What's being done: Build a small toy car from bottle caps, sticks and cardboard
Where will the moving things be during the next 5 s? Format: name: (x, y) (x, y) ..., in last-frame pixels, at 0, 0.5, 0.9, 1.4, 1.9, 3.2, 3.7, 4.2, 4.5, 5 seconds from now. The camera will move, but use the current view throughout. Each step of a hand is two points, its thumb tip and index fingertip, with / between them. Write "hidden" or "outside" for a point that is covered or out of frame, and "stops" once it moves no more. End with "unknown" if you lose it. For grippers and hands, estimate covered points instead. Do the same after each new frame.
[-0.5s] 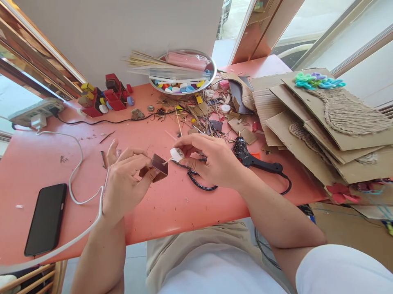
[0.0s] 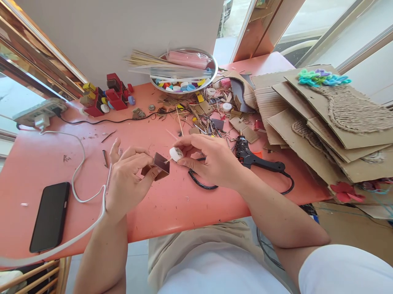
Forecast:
brown cardboard chassis with stick axle: (160, 166) (159, 165) (155, 160) (149, 156) (149, 156) (140, 148) (138, 153) stops
white bottle cap: (176, 154) (175, 152) (171, 148) (164, 143) (164, 142) (152, 132) (151, 137) stops
black hot glue gun: (249, 158) (249, 158) (249, 158) (245, 155) (277, 139) (195, 124) (201, 128) stops
left hand: (154, 164)/(157, 176) (154, 161)/(155, 172) (150, 157)/(153, 167) (146, 154)/(146, 166) (145, 154)/(147, 164) (137, 149)/(138, 158) (133, 151)/(133, 165) (134, 151)/(132, 166) (134, 151)/(136, 165) (134, 151)/(132, 165)
right hand: (173, 158)/(170, 153) (171, 156)/(169, 151) (184, 147)/(183, 131) (256, 162)/(243, 152) (272, 145)/(262, 135) (189, 130)/(193, 147) (184, 137)/(197, 154) stops

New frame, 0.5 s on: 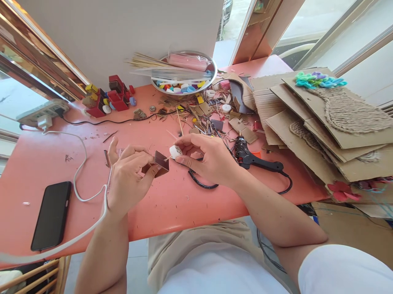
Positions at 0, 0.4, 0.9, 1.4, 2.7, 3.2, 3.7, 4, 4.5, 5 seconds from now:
brown cardboard chassis with stick axle: (160, 164) (156, 160) (150, 156) (150, 156) (141, 148) (139, 152) stops
white bottle cap: (176, 152) (171, 148) (164, 143) (164, 142) (153, 133) (152, 137) stops
black hot glue gun: (248, 158) (248, 158) (244, 156) (275, 139) (194, 124) (200, 128) stops
left hand: (155, 161)/(155, 172) (150, 156)/(154, 166) (147, 153)/(147, 165) (146, 154)/(148, 163) (138, 149)/(139, 157) (135, 151)/(134, 165) (135, 151)/(134, 165) (135, 150)/(137, 164) (135, 150)/(133, 165) (134, 151)/(132, 167)
right hand: (172, 156)/(170, 150) (185, 147)/(184, 132) (255, 162)/(242, 153) (270, 145)/(260, 135) (189, 129)/(193, 147) (184, 136)/(196, 154) stops

